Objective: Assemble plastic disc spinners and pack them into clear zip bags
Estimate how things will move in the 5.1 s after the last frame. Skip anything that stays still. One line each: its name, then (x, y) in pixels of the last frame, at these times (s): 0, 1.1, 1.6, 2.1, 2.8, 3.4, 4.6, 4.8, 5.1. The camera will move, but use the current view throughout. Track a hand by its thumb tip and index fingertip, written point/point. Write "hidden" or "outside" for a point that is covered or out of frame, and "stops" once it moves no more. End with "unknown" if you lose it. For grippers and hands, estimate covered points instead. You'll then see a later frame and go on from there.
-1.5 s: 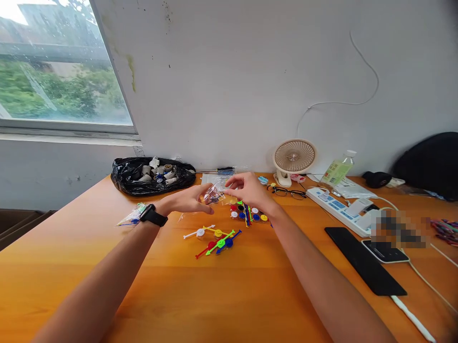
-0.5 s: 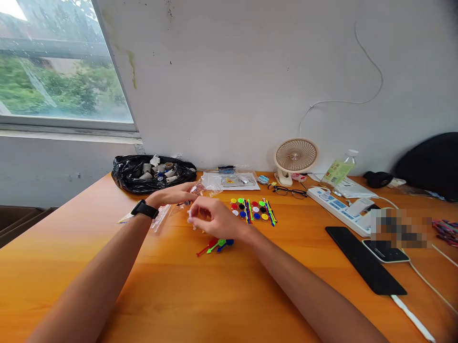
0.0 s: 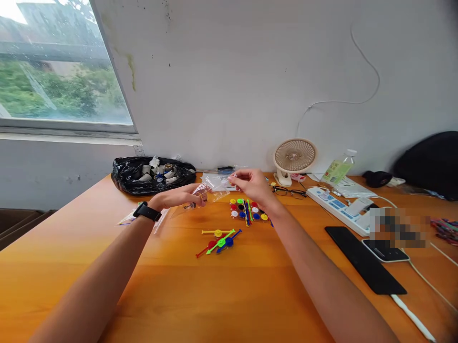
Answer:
clear zip bag: (196, 198) (188, 203) (197, 203) (207, 203) (205, 203) (207, 205) (219, 210) stops
white disc spinner: (223, 180) hidden hidden hidden (200, 197) (204, 201) (213, 204) stops
yellow disc spinner: (218, 232) (213, 214) (222, 182) (212, 201) (211, 204) (212, 207) hidden hidden hidden
green disc spinner: (221, 243) (221, 243) (221, 243) (221, 243) (221, 243) (221, 236) (234, 194) (235, 195) (226, 208)
right hand: (227, 178)/(229, 182) (211, 211)/(213, 211) (227, 172)/(231, 176) (224, 185)/(222, 186) (236, 231)/(233, 227) (227, 233)/(229, 235) (234, 181)/(239, 190) (235, 181)/(238, 189) (233, 177)/(230, 177)

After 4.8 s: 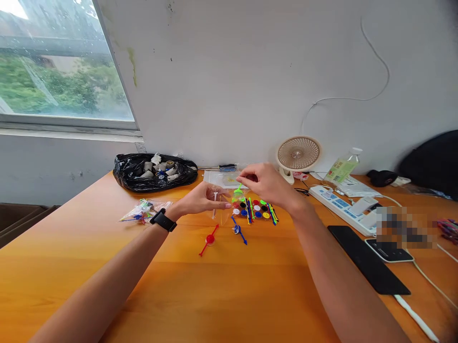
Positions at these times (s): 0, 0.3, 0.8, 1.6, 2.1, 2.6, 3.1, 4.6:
clear zip bag: (222, 207) (221, 207) (210, 206) (220, 207) (216, 202) (214, 204) (221, 208) (229, 242)
white disc spinner: (215, 203) (213, 202) (205, 205) (215, 208) (212, 203) (211, 206) (215, 210) (224, 248)
green disc spinner: (238, 192) (228, 206) (217, 206) (227, 206) (223, 202) (221, 206) (228, 211) (240, 250)
blue disc spinner: (237, 230) (237, 230) (239, 232) (232, 173) (223, 192) (219, 195) (227, 200) (241, 241)
red disc spinner: (210, 239) (210, 239) (210, 239) (210, 239) (210, 239) (204, 245) (230, 175) (231, 242)
left hand: (232, 206)/(234, 198) (231, 202)/(231, 197) (219, 204)/(220, 194) (230, 208)/(229, 195) (224, 197)/(222, 187) (223, 199)/(221, 192) (231, 205)/(229, 196) (227, 220)/(229, 220)
right hand: (237, 178)/(240, 186) (235, 174)/(233, 175) (236, 229)/(236, 224) (230, 176)/(231, 175) (230, 177)/(231, 178) (206, 247)/(207, 250) (232, 169)/(231, 171) (245, 219)/(244, 220)

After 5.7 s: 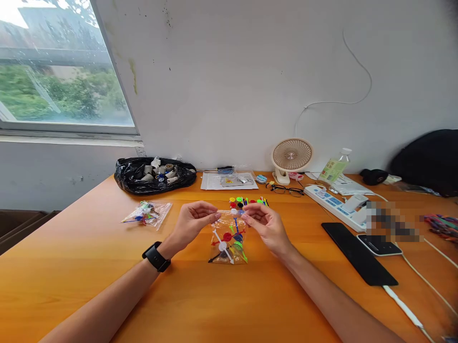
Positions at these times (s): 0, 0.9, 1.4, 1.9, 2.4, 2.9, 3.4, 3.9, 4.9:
clear zip bag: (228, 239) (226, 255) (230, 245) (228, 246) (227, 249) (226, 252) (224, 247) (227, 248) (227, 243)
white disc spinner: (223, 246) (220, 257) (223, 251) (221, 251) (221, 256) (219, 258) (217, 252) (220, 254) (220, 246)
yellow disc spinner: (232, 251) (229, 263) (233, 257) (231, 257) (230, 261) (230, 263) (226, 259) (230, 259) (229, 252)
green disc spinner: (238, 248) (236, 261) (239, 253) (237, 253) (237, 258) (235, 260) (232, 256) (236, 256) (235, 247)
blue disc spinner: (238, 237) (237, 251) (239, 243) (237, 244) (237, 248) (235, 250) (233, 246) (236, 246) (235, 238)
red disc spinner: (227, 237) (226, 249) (228, 242) (226, 243) (226, 246) (224, 250) (223, 244) (226, 245) (225, 237)
left hand: (221, 216)/(218, 210) (229, 225)/(229, 229) (222, 218)/(222, 224) (221, 217)/(220, 220) (224, 221)/(222, 216) (221, 219)/(218, 223) stops
right hand: (243, 216)/(243, 210) (235, 227)/(235, 228) (242, 219)/(237, 217) (242, 218)/(238, 217) (239, 222)/(238, 220) (239, 224)/(236, 220) (243, 224)/(237, 221) stops

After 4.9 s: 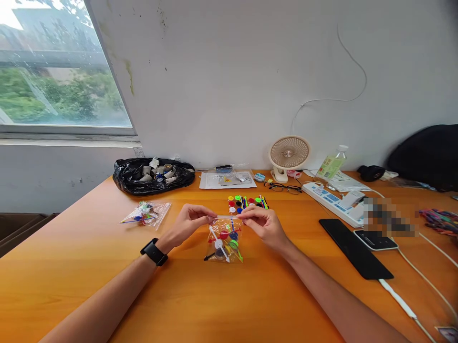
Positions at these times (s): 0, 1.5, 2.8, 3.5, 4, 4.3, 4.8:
clear zip bag: (225, 240) (225, 249) (163, 197) (160, 202) stops
green disc spinner: (233, 245) (237, 255) hidden hidden hidden hidden hidden
blue disc spinner: (233, 235) (237, 246) hidden hidden hidden hidden hidden
left hand: (217, 218)/(217, 219) (222, 227)/(215, 228) (178, 204)/(178, 207) (209, 219)/(213, 217) (213, 222)/(219, 223) stops
right hand: (243, 219)/(238, 220) (235, 229)/(243, 236) (246, 216)/(250, 222) stops

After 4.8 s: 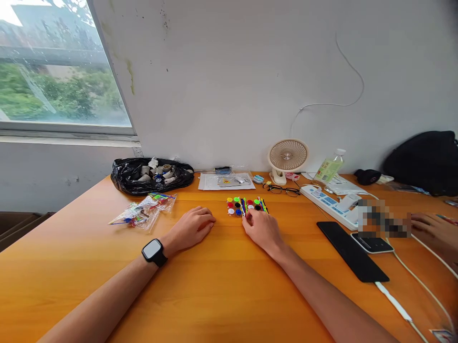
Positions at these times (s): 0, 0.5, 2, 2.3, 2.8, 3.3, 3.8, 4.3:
blue plastic arrow: (242, 207) hidden (243, 206) (243, 207) (244, 204) (226, 224) (226, 221) (227, 227)
blue plastic disc: (238, 212) (238, 212) (238, 212) (238, 212) (238, 212) (236, 217) (234, 223) (228, 232)
left hand: (212, 223)/(218, 223) (212, 223)/(219, 224) (212, 223)/(218, 224) (211, 223)/(218, 224) (211, 223)/(217, 224) (219, 227)/(222, 226) (218, 225)/(221, 224) (222, 229)/(226, 227)
right hand: (246, 217)/(249, 222) (250, 217)/(251, 220) (249, 219)/(249, 221) (249, 218)/(250, 221) (250, 212)/(251, 214) (236, 219)/(236, 219) (237, 224)/(235, 224) (231, 225)/(234, 226)

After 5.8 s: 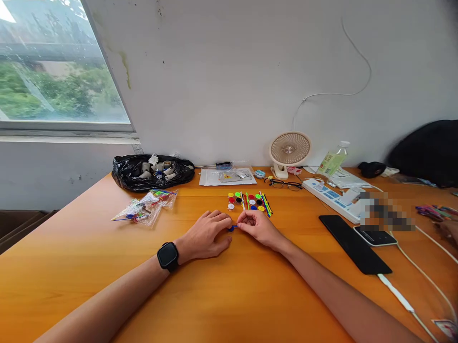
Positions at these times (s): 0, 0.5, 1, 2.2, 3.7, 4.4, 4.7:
left hand: (231, 240)/(232, 233) (230, 240)/(232, 232) (214, 214)/(220, 201) (209, 212)/(215, 210) stops
right hand: (235, 226)/(239, 227) (236, 225)/(238, 225) (250, 206)/(246, 216) (248, 212)/(243, 210) (252, 209)/(252, 213) (253, 208)/(245, 207) (253, 209)/(245, 208)

